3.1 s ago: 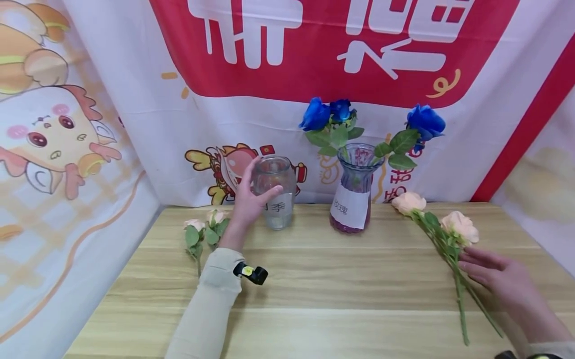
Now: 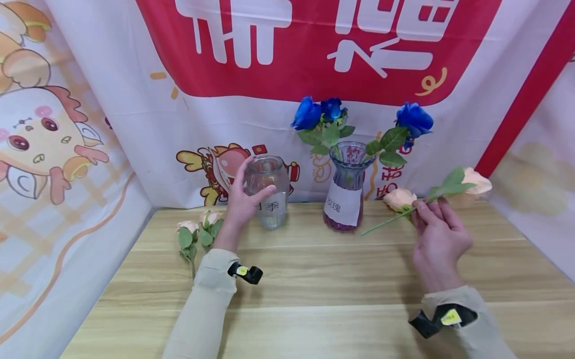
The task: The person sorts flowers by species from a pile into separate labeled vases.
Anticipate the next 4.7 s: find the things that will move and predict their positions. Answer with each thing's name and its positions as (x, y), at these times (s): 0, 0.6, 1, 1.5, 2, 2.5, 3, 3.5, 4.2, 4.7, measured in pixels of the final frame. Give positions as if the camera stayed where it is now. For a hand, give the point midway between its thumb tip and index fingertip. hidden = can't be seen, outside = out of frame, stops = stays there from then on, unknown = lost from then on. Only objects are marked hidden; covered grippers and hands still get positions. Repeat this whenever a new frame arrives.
peach rose: (435, 196) (443, 187) (437, 182) (426, 172) (414, 163) (395, 157) (373, 148) (347, 144) (312, 139) (270, 140)
right hand: (422, 196) (420, 192) (411, 186) (400, 175) (384, 165) (367, 157) (346, 146) (319, 145) (284, 148) (270, 152)

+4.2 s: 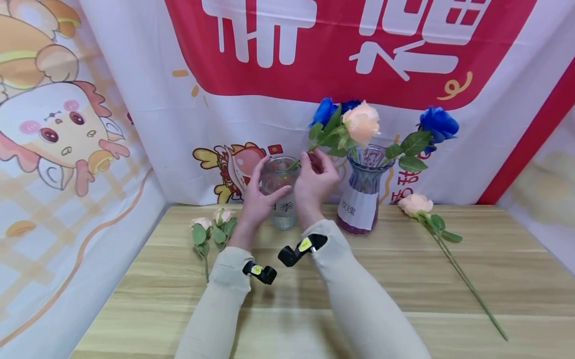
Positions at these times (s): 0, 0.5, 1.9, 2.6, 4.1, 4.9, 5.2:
peach rose: (331, 141) (288, 140) (275, 158) stops
peach rose: (445, 248) (445, 248) (445, 248) (445, 248) (437, 228) (438, 212) (445, 205)
right hand: (303, 149) (288, 152) (378, 217) (443, 230) (427, 226) (422, 210) (426, 204)

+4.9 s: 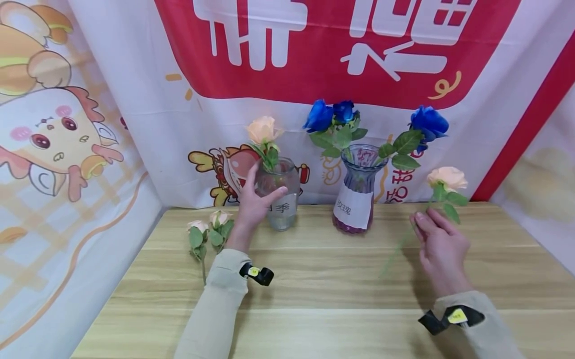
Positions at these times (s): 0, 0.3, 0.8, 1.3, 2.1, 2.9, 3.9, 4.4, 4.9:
peach rose: (429, 209) (435, 203) (444, 195) (455, 180) (451, 172) (425, 164) (383, 146) (367, 138) (368, 131)
right hand: (416, 208) (420, 202) (427, 192) (431, 179) (415, 174) (380, 163) (342, 148) (329, 145) (332, 138)

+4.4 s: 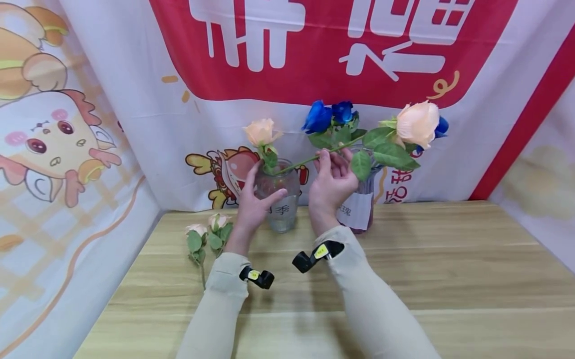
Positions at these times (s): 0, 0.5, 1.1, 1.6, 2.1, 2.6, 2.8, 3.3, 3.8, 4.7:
peach rose: (367, 139) (368, 132) (317, 121) (295, 143) (300, 146) stops
left hand: (269, 173) (269, 172) (268, 174) (270, 173) (268, 174) (269, 174) (260, 180) (215, 208) (198, 241) (198, 273)
right hand: (329, 146) (331, 139) (295, 148) (293, 177) (290, 199) stops

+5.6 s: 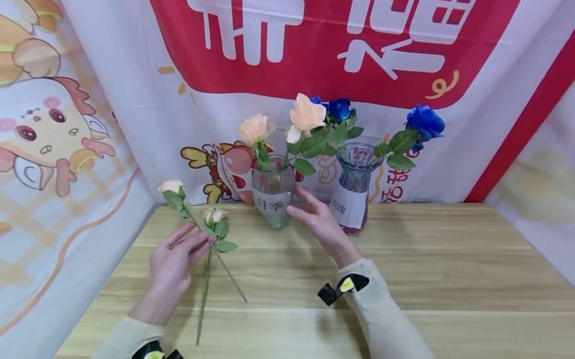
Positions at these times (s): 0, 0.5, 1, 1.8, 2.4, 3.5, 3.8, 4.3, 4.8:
peach rose: (197, 223) (199, 193) (181, 166) (180, 144) (234, 133) (250, 148) stops
left hand: (195, 226) (205, 196) (198, 165) (208, 148) (247, 152) (208, 211) (196, 226) (201, 249) (207, 259)

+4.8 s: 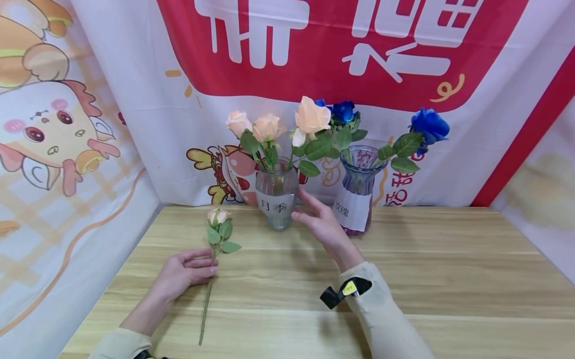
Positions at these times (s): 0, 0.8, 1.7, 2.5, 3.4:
peach rose: (215, 255) (225, 243) (213, 185) (204, 158) (212, 141)
left hand: (211, 260) (218, 248) (225, 192) (220, 159) (236, 152)

